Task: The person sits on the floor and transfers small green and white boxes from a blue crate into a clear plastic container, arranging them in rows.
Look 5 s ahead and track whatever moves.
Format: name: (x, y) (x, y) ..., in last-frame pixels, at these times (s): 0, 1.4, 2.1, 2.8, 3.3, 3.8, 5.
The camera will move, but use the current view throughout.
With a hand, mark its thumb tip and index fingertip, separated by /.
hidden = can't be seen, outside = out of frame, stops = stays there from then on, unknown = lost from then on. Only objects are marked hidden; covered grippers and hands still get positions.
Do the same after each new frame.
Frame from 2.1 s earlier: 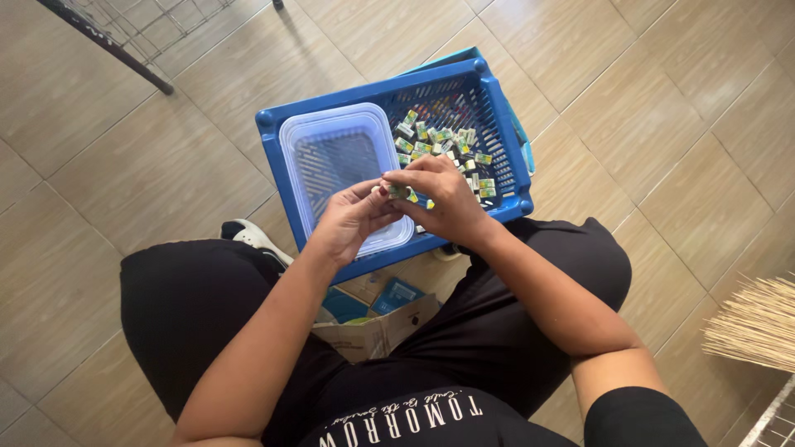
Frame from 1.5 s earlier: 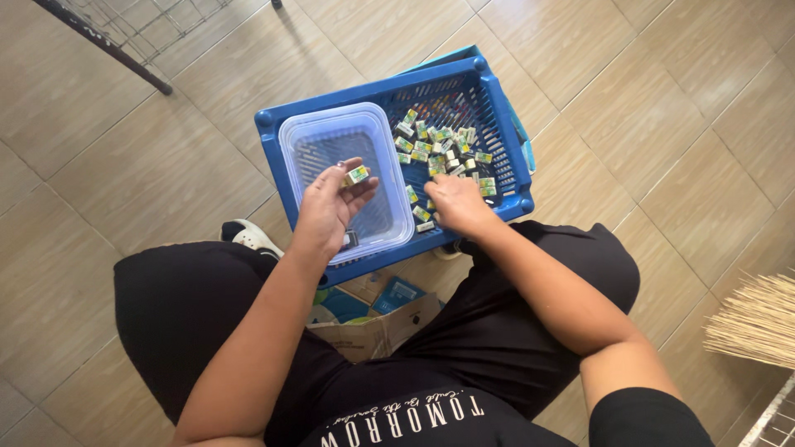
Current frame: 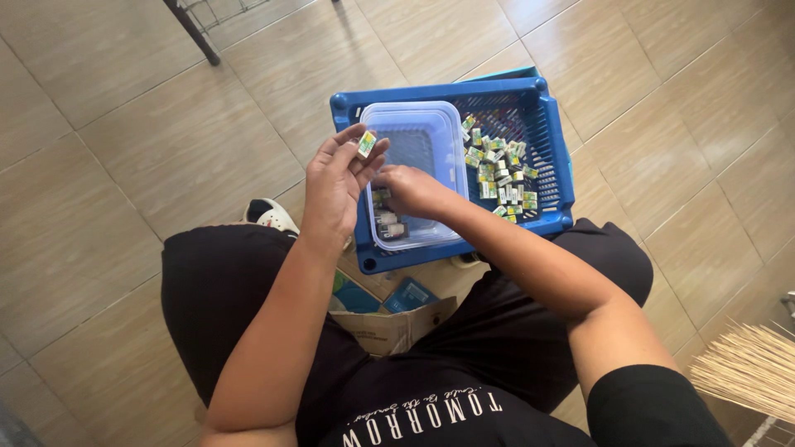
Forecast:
small green and white box: (366, 144) (397, 180) hidden hidden hidden hidden hidden
left hand: (352, 145)/(361, 128) (378, 150)/(398, 154) (352, 139)/(356, 124) (362, 140)/(370, 127) (394, 147)/(403, 137) (400, 152)/(406, 143) (444, 194)/(442, 184)
right hand: (389, 202)/(374, 189) (416, 189)/(406, 170) (381, 190)/(369, 182) (375, 201)/(371, 192) (489, 189)/(489, 176) (457, 217)/(454, 204) (455, 185)/(451, 184)

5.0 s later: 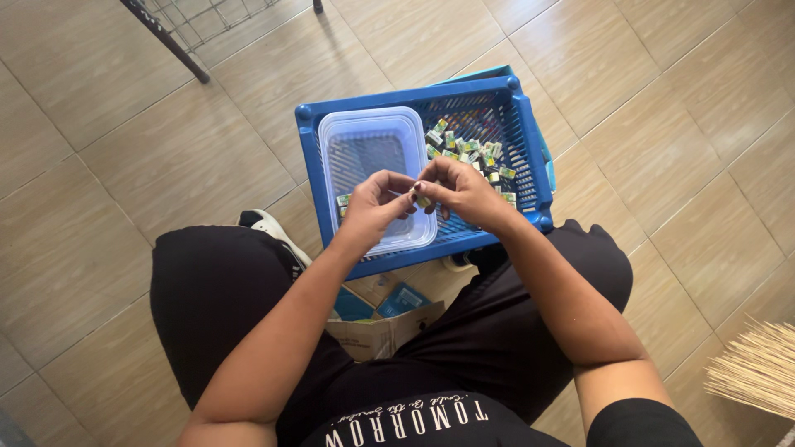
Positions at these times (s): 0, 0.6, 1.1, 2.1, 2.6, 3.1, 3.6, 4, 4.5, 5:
small bunch of green and white boxes: (422, 197) (414, 187) (406, 179) (346, 179) hidden hidden hidden hidden (347, 195) (347, 195)
stack of green and white boxes: hidden hidden hidden hidden hidden hidden (476, 189) (473, 191) (427, 198) (411, 205)
left hand: (412, 195)/(412, 186) (404, 188)/(402, 188) (396, 183)/(395, 179) (334, 173)/(316, 168) (335, 173)/(318, 169) (365, 162)/(349, 134) (395, 170)/(390, 150) (397, 170)/(392, 153) (401, 183)/(418, 189) (401, 188)/(420, 192)
right hand: (421, 186)/(419, 186) (423, 187)/(415, 168) (410, 187)/(406, 168) (356, 180)/(346, 166) (364, 193)/(349, 189) (460, 157)/(450, 141) (467, 201)/(493, 193) (469, 208)/(488, 188) (434, 221)/(441, 187) (419, 214)/(415, 182)

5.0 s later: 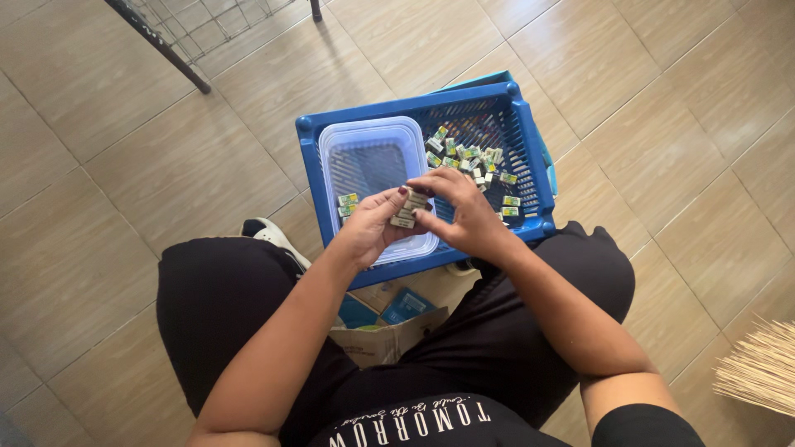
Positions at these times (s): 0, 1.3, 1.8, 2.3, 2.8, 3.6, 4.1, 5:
stack of green and white boxes: (409, 207) (400, 211) (402, 204) (365, 180) (348, 184) (346, 178) (350, 178) (351, 184)
left hand: (399, 191)/(418, 194) (391, 184)/(414, 187) (391, 186)/(415, 188) (324, 150)/(324, 135) (313, 157)/(303, 144) (324, 164)/(307, 149) (328, 163)/(309, 149) (333, 166)/(313, 151)
right hand: (417, 217)/(412, 185) (404, 235)/(401, 192) (405, 227)/(399, 179) (372, 196)/(370, 167) (354, 188)/(354, 175) (354, 186)/(352, 172) (358, 173)/(355, 156) (355, 173)/(351, 165)

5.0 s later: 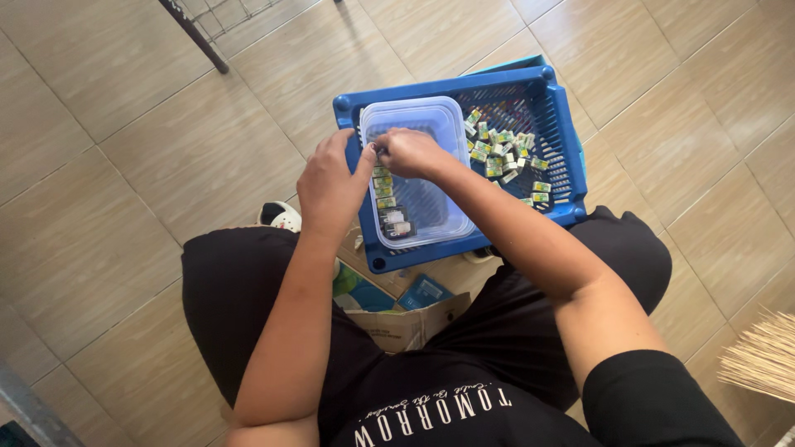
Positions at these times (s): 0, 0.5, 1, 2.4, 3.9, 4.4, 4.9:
small bunch of green and white boxes: hidden hidden (494, 173) (447, 174) (443, 180) (445, 181) (448, 186)
left hand: (371, 148)/(349, 131) (380, 149)/(358, 131) (399, 154)/(387, 136) (425, 166)/(439, 174) (429, 169)/(438, 169) (431, 171)/(439, 168) (434, 177)/(445, 185)
right hand: (381, 157)/(376, 148) (421, 154)/(407, 139) (486, 184)/(494, 177) (460, 188)/(457, 148) (448, 196)/(449, 159) (444, 199)/(444, 172) (444, 202)/(444, 178)

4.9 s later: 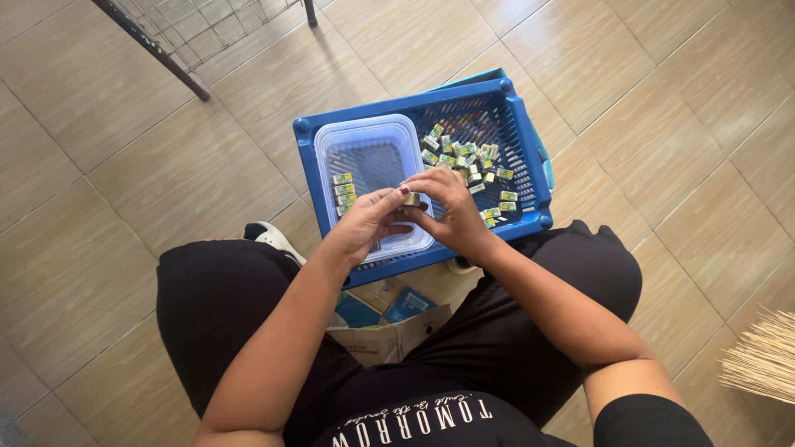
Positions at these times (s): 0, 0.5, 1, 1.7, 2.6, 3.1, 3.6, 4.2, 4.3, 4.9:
small bunch of green and white boxes: (411, 199) (410, 200) (411, 199) (409, 200) (346, 167) (343, 166) (345, 172) hidden hidden hidden
left hand: (398, 190)/(411, 197) (400, 191)/(411, 199) (401, 191)/(411, 200) (402, 191)/(409, 194) (306, 151)/(306, 135) (302, 151)/(306, 136) (307, 151)/(310, 138) (352, 170)/(341, 152) (361, 172)/(348, 152) (386, 173)/(373, 152)
right hand: (406, 214)/(403, 191) (407, 214)/(405, 193) (408, 215)/(406, 192) (407, 214)/(406, 191) (349, 173)/(347, 160) (344, 171)/(341, 158) (347, 174)/(338, 164) (469, 149)/(468, 135) (459, 159)/(457, 145) (456, 177)/(457, 158)

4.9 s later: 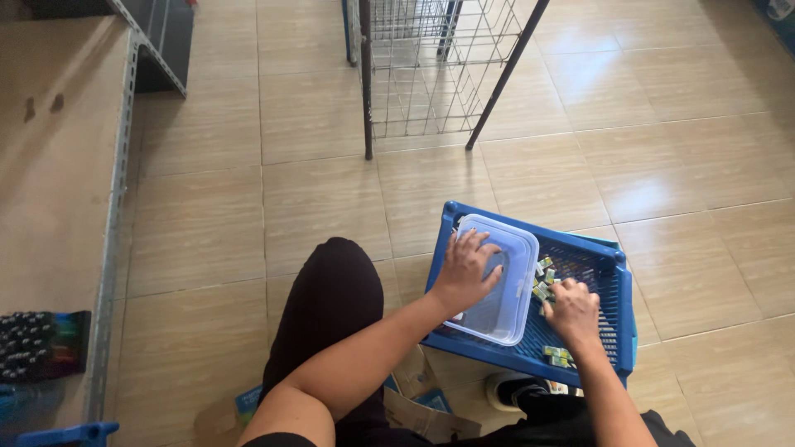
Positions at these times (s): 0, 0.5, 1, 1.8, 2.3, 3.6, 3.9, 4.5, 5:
small bunch of green and white boxes: hidden hidden (558, 302) (519, 301) (523, 301) (518, 286) (524, 288) (523, 290) (511, 276)
left hand: (499, 269)/(496, 248) (501, 273)/(497, 250) (503, 274)/(502, 254) (519, 290)/(523, 294) (520, 291)/(524, 298) (508, 269)/(514, 279) (509, 273)/(520, 282) (510, 276)/(518, 281) (452, 213)/(461, 209)
right hand: (543, 305)/(551, 290) (548, 317)/(553, 305) (544, 311)/(560, 299) (517, 313)/(529, 288) (532, 307)/(531, 290) (527, 298)/(529, 283) (541, 289)/(542, 283) (523, 301)/(530, 279) (508, 286)/(511, 271)

